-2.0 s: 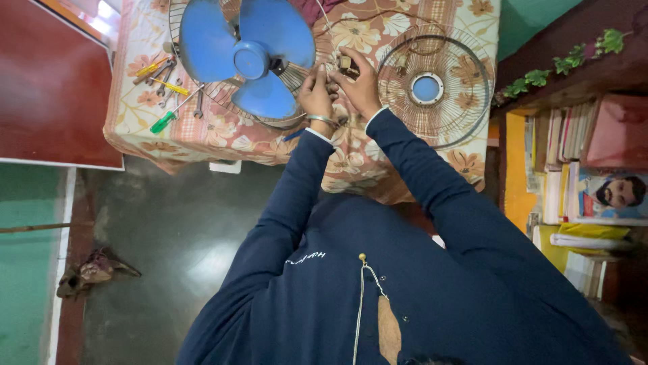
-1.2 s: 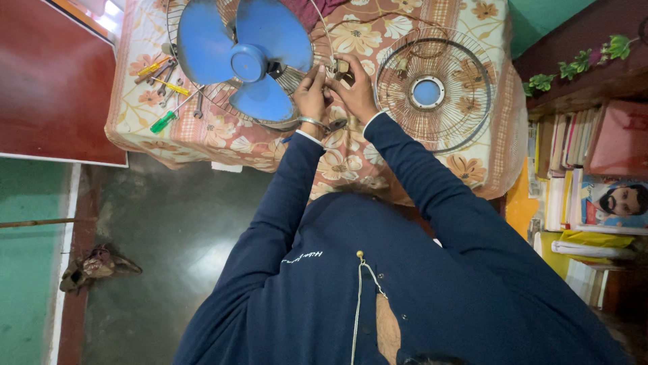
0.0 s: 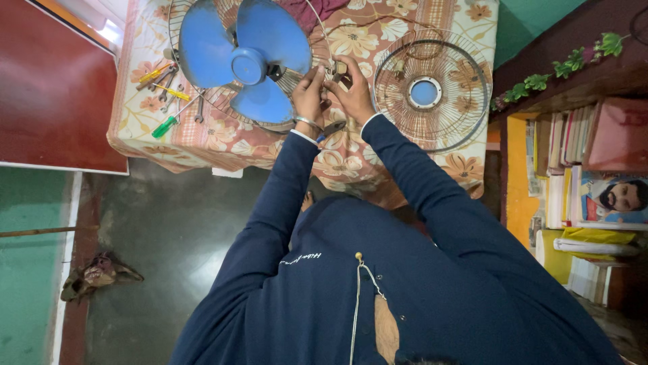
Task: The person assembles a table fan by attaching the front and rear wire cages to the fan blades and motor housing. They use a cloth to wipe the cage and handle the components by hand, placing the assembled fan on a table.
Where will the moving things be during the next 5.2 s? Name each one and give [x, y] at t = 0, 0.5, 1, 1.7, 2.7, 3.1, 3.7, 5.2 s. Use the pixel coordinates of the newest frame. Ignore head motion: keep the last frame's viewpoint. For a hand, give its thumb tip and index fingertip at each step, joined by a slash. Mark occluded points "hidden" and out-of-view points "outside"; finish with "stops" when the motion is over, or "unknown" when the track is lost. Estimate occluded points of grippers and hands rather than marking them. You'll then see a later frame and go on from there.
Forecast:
left hand: [320, 70]/[323, 67] [320, 72]/[322, 64] [325, 70]/[326, 64] [321, 73]/[322, 72] [322, 63]/[325, 71] [321, 63]/[323, 70] [321, 67]/[320, 68] [184, 57]/[181, 44]
right hand: [324, 84]/[335, 58] [324, 85]/[334, 60] [328, 85]/[335, 57] [326, 86]/[334, 60] [325, 85]/[333, 59] [325, 86]/[333, 58] [323, 85]/[331, 58] [369, 56]/[368, 50]

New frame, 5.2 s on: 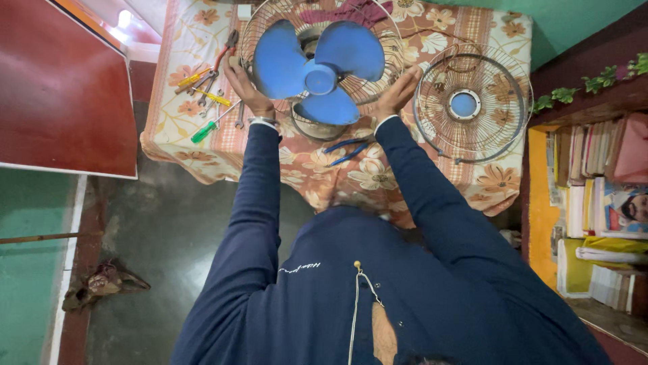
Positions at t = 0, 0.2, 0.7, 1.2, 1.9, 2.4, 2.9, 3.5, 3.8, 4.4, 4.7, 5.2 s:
table fan with blue blades: [320, 76] [328, 66] [328, 66] [328, 66] [328, 66] [322, 56] [311, 45] [286, 42] [280, 42] [279, 41] stops
left hand: [234, 67]/[229, 53] [254, 106]/[237, 97] [381, 180]/[369, 125] [332, 142]/[349, 136] [247, 129]/[202, 110] [252, 59]/[244, 47] [278, 112]/[275, 99] [214, 24]/[217, 23] [212, 24]/[209, 14] [243, 98]/[240, 97] [242, 105]/[243, 100] [243, 112]/[243, 107]
right hand: [415, 69]/[410, 63] [400, 97]/[424, 79] [352, 139]/[351, 105] [349, 172]/[337, 145] [336, 108]/[347, 96] [391, 74]/[404, 71] outside [347, 84]/[355, 90] [335, 85]/[345, 88] [208, 147]/[200, 145] [202, 144]/[194, 129] [261, 87]/[284, 36]

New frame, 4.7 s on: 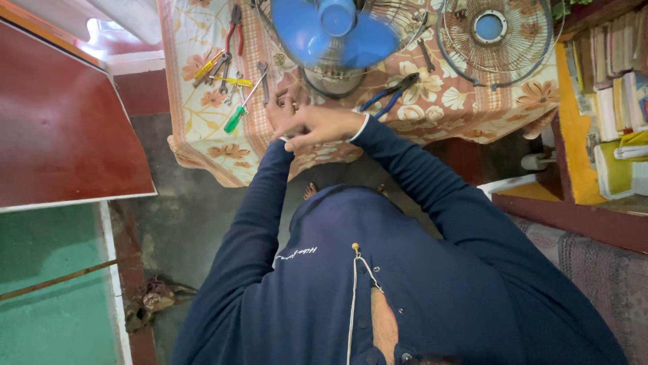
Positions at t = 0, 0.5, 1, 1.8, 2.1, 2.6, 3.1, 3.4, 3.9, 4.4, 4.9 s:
table fan with blue blades: [337, 22] [337, 19] [344, 13] [375, 11] [355, 19] stops
front wire cage with blue cap: [489, 26] [489, 26] [489, 26] [489, 26] [489, 26] [489, 26] [526, 53] [522, 55] [484, 40] [355, 64] [352, 39]
left hand: [288, 97]/[287, 92] [290, 105]/[288, 99] [293, 104]/[290, 99] [322, 104]/[323, 99] [362, 114]/[361, 112] [418, 111]/[418, 107] [458, 103]/[453, 96] [461, 79]/[454, 70] [434, 52]/[423, 35] [295, 71]/[278, 49] [278, 23]/[270, 4]
right hand: [289, 150]/[274, 135] [319, 76]/[346, 16] [305, 55]/[347, 1] [334, 79]/[367, 26] [428, 59]/[431, 50] [531, 84]/[542, 75] outside outside outside [522, 0]/outside [455, 11]/outside

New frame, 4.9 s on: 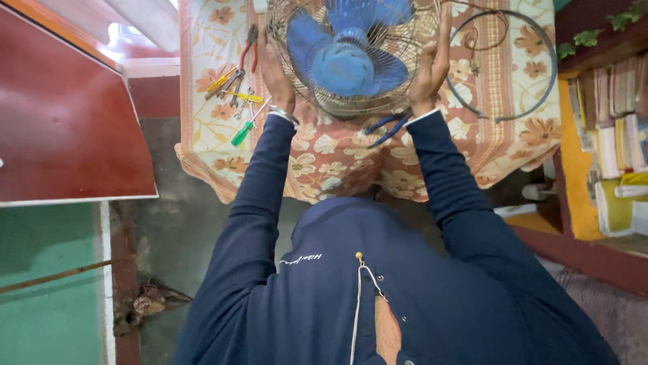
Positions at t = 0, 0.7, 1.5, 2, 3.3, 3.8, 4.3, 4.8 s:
front wire cage with blue cap: [343, 67] [343, 64] [338, 69] [339, 69] [336, 66] [332, 64] [333, 72] [331, 73]
left hand: [269, 47]/[264, 29] [269, 47]/[259, 28] [265, 43]/[257, 27] [261, 43]/[258, 32] [265, 55]/[261, 41] [265, 54]/[260, 41] [265, 65]/[258, 52] [263, 68]/[256, 55]
right hand: [432, 51]/[445, 12] [416, 33]/[433, 2] [413, 31]/[430, 2] [412, 34]/[431, 6] [412, 31]/[427, 6] [409, 30]/[425, 6] [405, 31]/[421, 5] [402, 30]/[418, 5]

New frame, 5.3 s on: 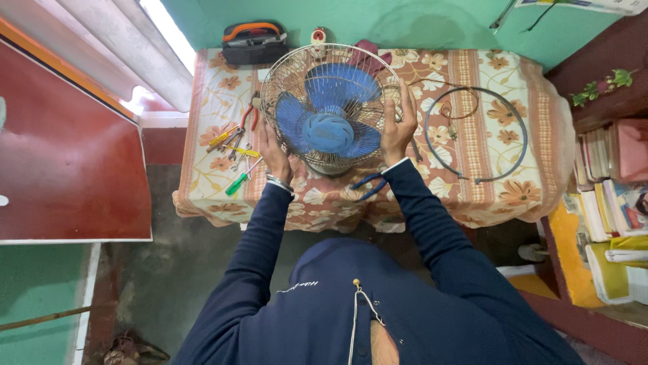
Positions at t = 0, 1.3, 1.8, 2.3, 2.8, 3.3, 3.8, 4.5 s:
front wire cage with blue cap: [329, 132] [331, 128] [328, 129] [326, 127] [325, 126] [324, 133] [330, 141] [450, 200]
left hand: [267, 126]/[263, 114] [272, 125]/[268, 114] [265, 130]/[271, 119] [265, 128]/[271, 117] [264, 127]/[269, 117] [262, 135]/[264, 124] [268, 141]/[265, 126] [400, 193]/[386, 171]
right hand: [389, 98]/[402, 79] [393, 96]/[403, 80] [386, 99]/[399, 80] [386, 94]/[396, 73] [385, 93]/[396, 74] [389, 110]/[404, 88] [396, 122]/[403, 96] [524, 184]/[506, 181]

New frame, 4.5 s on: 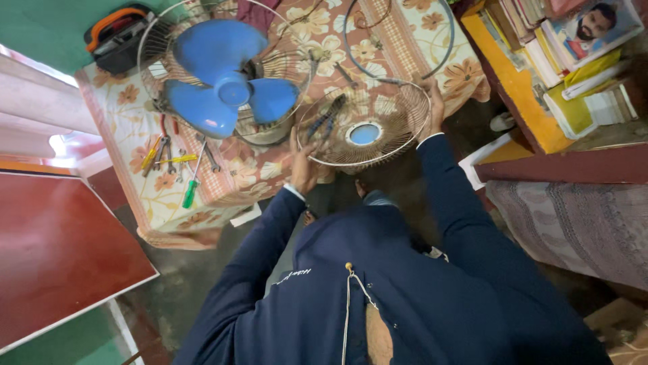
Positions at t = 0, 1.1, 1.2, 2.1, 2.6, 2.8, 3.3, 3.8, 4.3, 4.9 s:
front wire cage with blue cap: [363, 132] [350, 81] [355, 80] [384, 77] [389, 72] stops
grey cage rim ring: [399, 30] [392, 53] [403, 50] [391, 48] [401, 51] [406, 50] [379, 75] [369, 19] outside [365, 55]
left hand: [313, 145]/[296, 126] [321, 125]/[302, 119] [324, 122]/[303, 116] [345, 111]/[338, 106] [358, 109]/[353, 88] [371, 103]/[372, 81] [336, 92]/[329, 85] [310, 36]/[299, 28] [298, 15]/[288, 6] [315, 82]/[305, 78]
right hand: [436, 80]/[420, 84] [457, 81]/[461, 71] [479, 62]/[481, 53] [402, 99]/[404, 89] [439, 82]/[444, 73] [455, 78]/[462, 62] [457, 74]/[469, 62] outside outside [441, 38]/[444, 40]

